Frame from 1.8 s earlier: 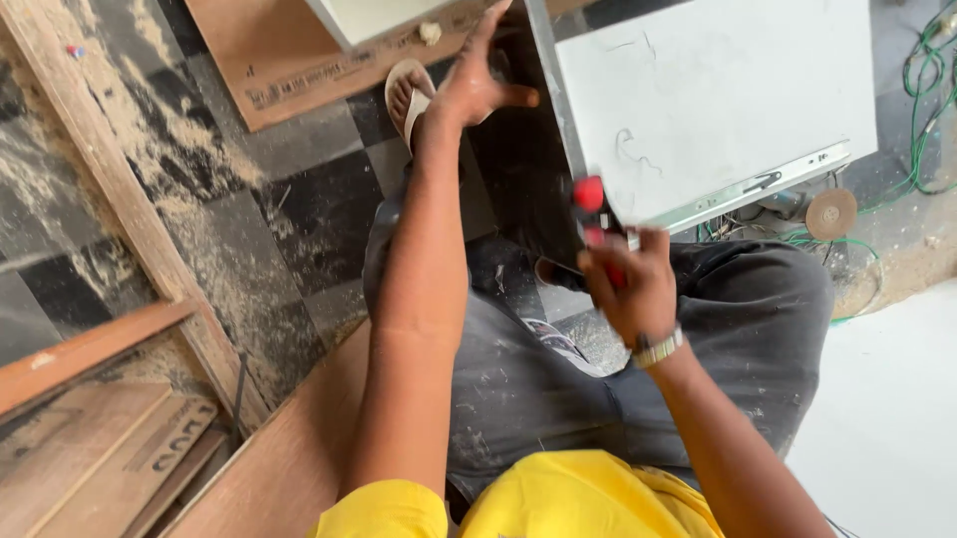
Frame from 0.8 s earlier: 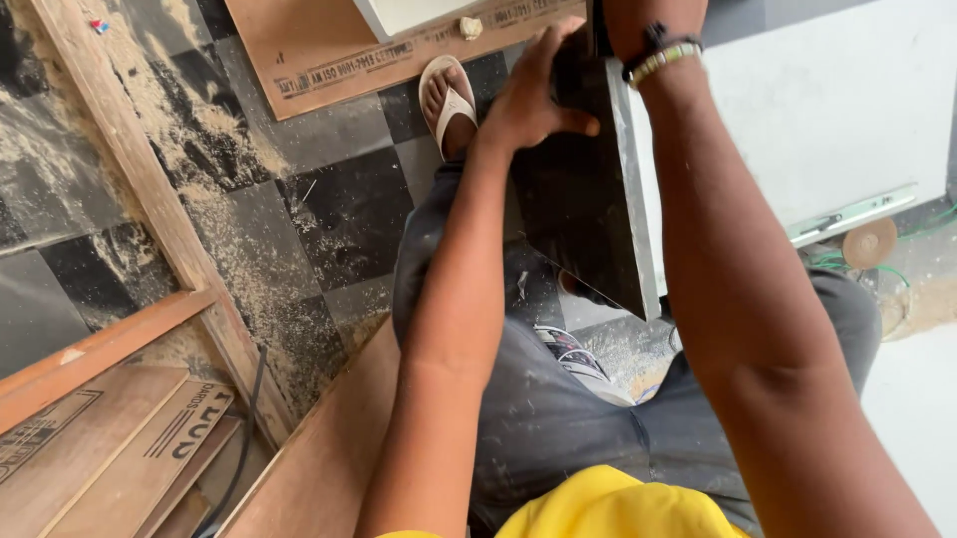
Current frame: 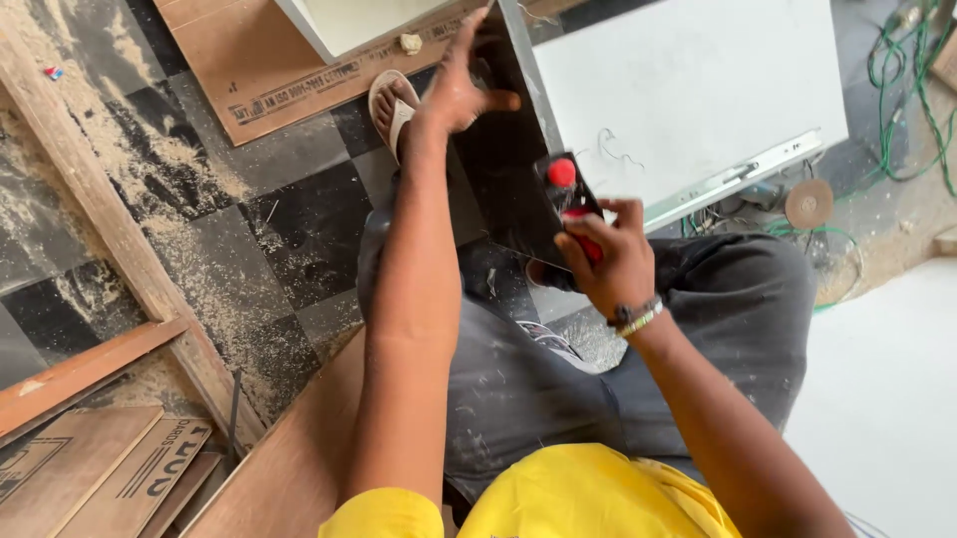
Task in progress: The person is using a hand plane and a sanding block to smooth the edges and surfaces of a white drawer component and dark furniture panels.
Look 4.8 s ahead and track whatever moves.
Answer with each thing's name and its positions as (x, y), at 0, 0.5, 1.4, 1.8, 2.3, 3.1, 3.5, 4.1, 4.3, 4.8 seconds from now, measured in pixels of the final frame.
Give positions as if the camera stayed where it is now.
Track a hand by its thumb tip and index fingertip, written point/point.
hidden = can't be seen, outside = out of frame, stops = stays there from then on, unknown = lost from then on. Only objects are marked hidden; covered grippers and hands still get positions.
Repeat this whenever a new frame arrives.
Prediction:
black hand plane with red knob and handle: (571, 209) (504, 23) (608, 290) (593, 259) (527, 76) (553, 97) (603, 283) (547, 128) (526, 83) outside
left hand: (517, 107)/(482, 7) (519, 107)/(481, 10) (516, 102)/(479, 13) (513, 107)/(478, 10) (519, 107)/(484, 12) (522, 110)/(489, 13) (510, 104)/(475, 4) (519, 105)/(481, 0) (514, 87)/(486, 2) (520, 112)/(481, 14)
right hand: (561, 239)/(570, 223) (495, 64)/(505, 49) (598, 316)/(604, 295) (582, 285)/(592, 270) (521, 116)/(530, 100) (555, 139)/(561, 123) (596, 313)/(603, 296) (538, 166)/(548, 149) (518, 120)/(529, 105) (467, 1)/outside

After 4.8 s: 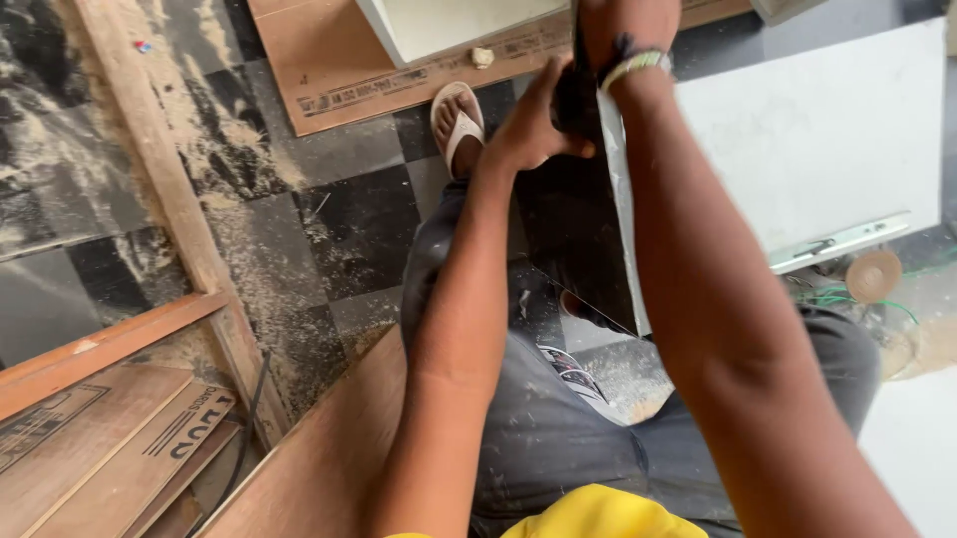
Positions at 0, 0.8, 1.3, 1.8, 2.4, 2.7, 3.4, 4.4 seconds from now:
black hand plane with red knob and handle: (586, 22) (652, 338) (633, 224) (604, 93) (609, 90) (611, 88) (601, 67) (880, 391)
left hand: (597, 155)/(579, 51) (589, 145)/(572, 44) (592, 143)/(571, 42) (587, 144)/(573, 44) (599, 149)/(572, 45) (589, 148)/(575, 50) (595, 145)/(572, 40) (589, 45)/(580, 31)
right hand: (576, 49)/(594, 45) (638, 367)/(648, 352) (616, 257)/(630, 244) (586, 131)/(601, 118) (586, 6)/(605, 5) (598, 125)/(609, 107) (587, 109)/(600, 97) (899, 414)/(879, 408)

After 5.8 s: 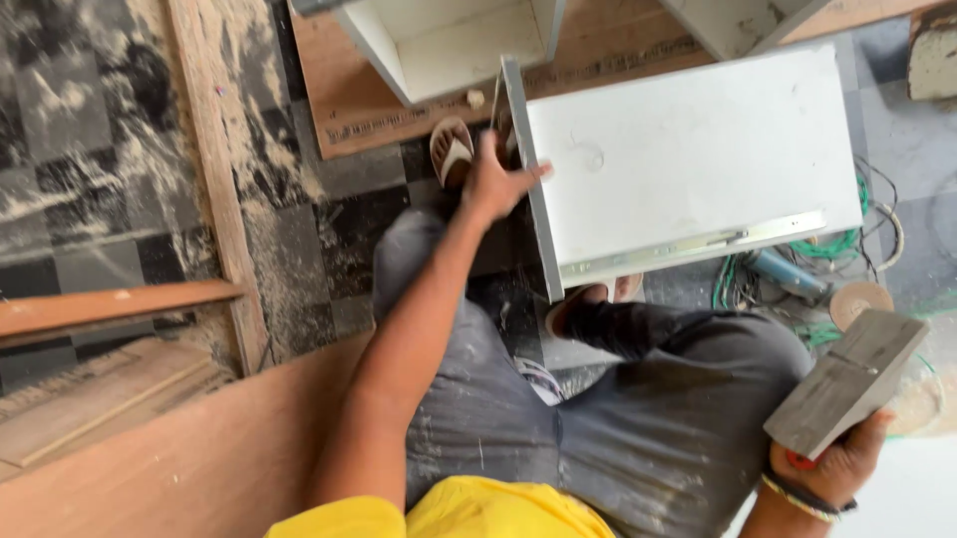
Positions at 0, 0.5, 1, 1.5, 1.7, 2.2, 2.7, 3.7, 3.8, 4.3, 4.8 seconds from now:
black hand plane with red knob and handle: (845, 384) (766, 373) (550, 261) (528, 227) (514, 167) (501, 46) (520, 206) (515, 146) (526, 243) (513, 159) (512, 70)
left hand: (547, 164)/(495, 124) (556, 270)/(534, 237) (497, 203)/(500, 200) (496, 84)/(518, 110) (502, 96)/(518, 109) (497, 92)/(513, 110) (494, 90)/(513, 113) (500, 99)/(511, 110) (499, 97)/(512, 110) (490, 95)/(512, 110) (491, 99)/(508, 117)
right hand: (884, 419)/(861, 378) (815, 407)/(767, 351) (542, 290)/(556, 266) (517, 253)/(525, 238) (504, 193)/(510, 181) (494, 59)/(504, 56) (511, 232)/(518, 214) (509, 174)/(514, 157) (516, 267)/(520, 244) (505, 184)/(512, 170) (501, 59)/(516, 65)

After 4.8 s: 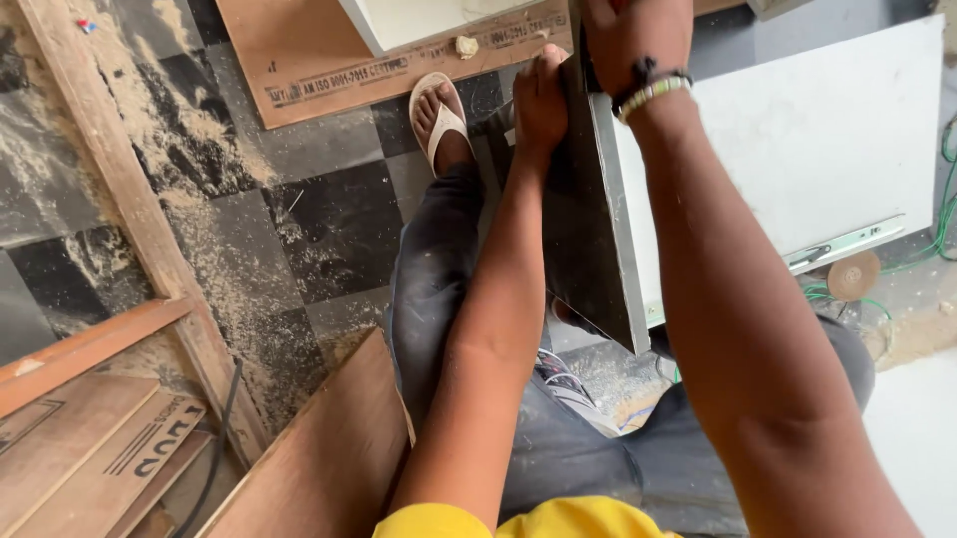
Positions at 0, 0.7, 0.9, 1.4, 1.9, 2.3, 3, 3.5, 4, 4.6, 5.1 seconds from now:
black hand plane with red knob and handle: (601, 18) (617, 211) (616, 190) (597, 35) (628, 228) (625, 226) (590, 4) (757, 185) (849, 279) (875, 287) (926, 327)
left hand: (548, 49)/(563, 72) (543, 43)/(566, 62) (542, 43)/(566, 57) (542, 45)/(558, 68) (552, 51)/(560, 63) (539, 43)/(561, 63) (546, 41)/(564, 64) (541, 37)/(564, 39) (569, 8)/(562, 8) (665, 177)/(664, 185) (790, 293)/(758, 217)
right hand: (589, 1)/(606, 10) (606, 258)/(616, 237) (602, 224)/(612, 204) (582, 76)/(595, 58) (617, 263)/(626, 241) (608, 260)/(621, 239) (570, 35)/(587, 24) (776, 198)/(758, 194) (888, 302)/(853, 305) (920, 316)/(896, 285) outside/(910, 312)

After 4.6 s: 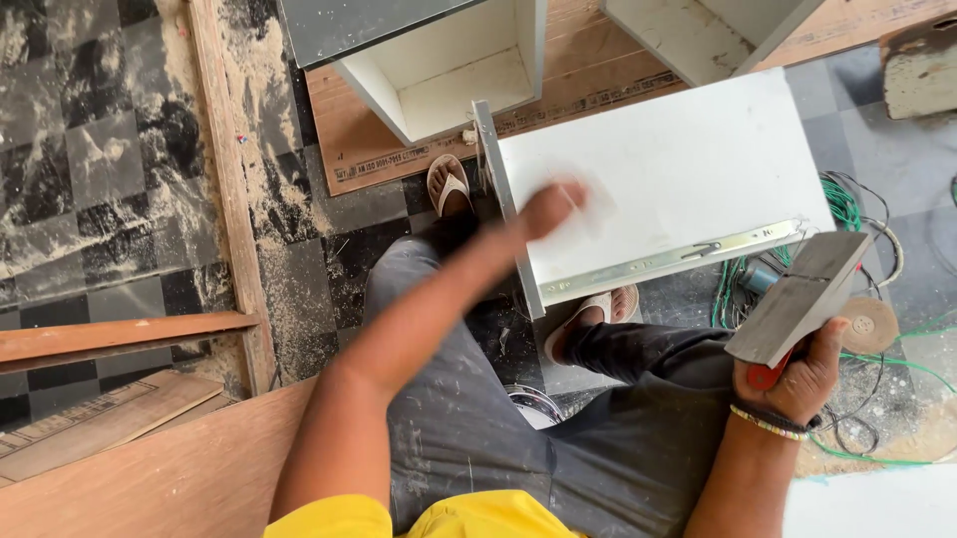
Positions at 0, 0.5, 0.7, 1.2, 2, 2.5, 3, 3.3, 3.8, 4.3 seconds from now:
black hand plane with red knob and handle: (800, 299) (827, 320) (717, 292) (587, 299) (578, 297) (577, 298) (590, 292) (635, 282) (647, 290) (575, 316)
left hand: (576, 207)/(583, 216) (675, 287)/(672, 239) (671, 345)/(685, 273) (565, 306)/(585, 323) (560, 300)/(577, 310) (559, 308)/(574, 315) (575, 310)/(592, 292) (563, 283)/(580, 266) (585, 315)/(556, 271) (581, 290)/(539, 251)
right hand: (851, 324)/(822, 296) (870, 355)/(811, 308) (680, 321)/(709, 294) (632, 328)/(644, 293) (800, 310)/(783, 330) outside (596, 348)/(611, 300) (644, 311)/(646, 278) (670, 311)/(654, 291) (572, 347)/(577, 320)

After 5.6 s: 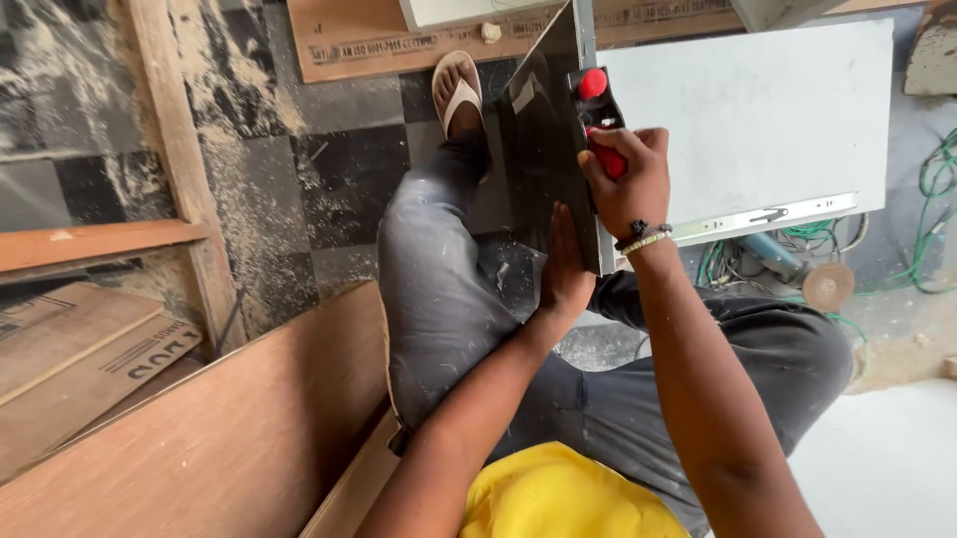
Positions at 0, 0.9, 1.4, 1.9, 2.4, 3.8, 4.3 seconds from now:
black hand plane with red knob and handle: (600, 120) outside (800, 227) (823, 229) (613, 255) (592, 264) (719, 283)
left hand: (587, 246)/(566, 211) (589, 245)/(559, 209) (568, 226)/(563, 188) (586, 207)/(566, 183) (532, 132)/(529, 114) (537, 41)/(539, 20) (610, 148)/(561, 99)
right hand: (584, 160)/(596, 136) outside (826, 242)/(808, 232) (840, 253)/(829, 242) (606, 284)/(617, 261) (586, 298)/(598, 275) (710, 304)/(729, 290)

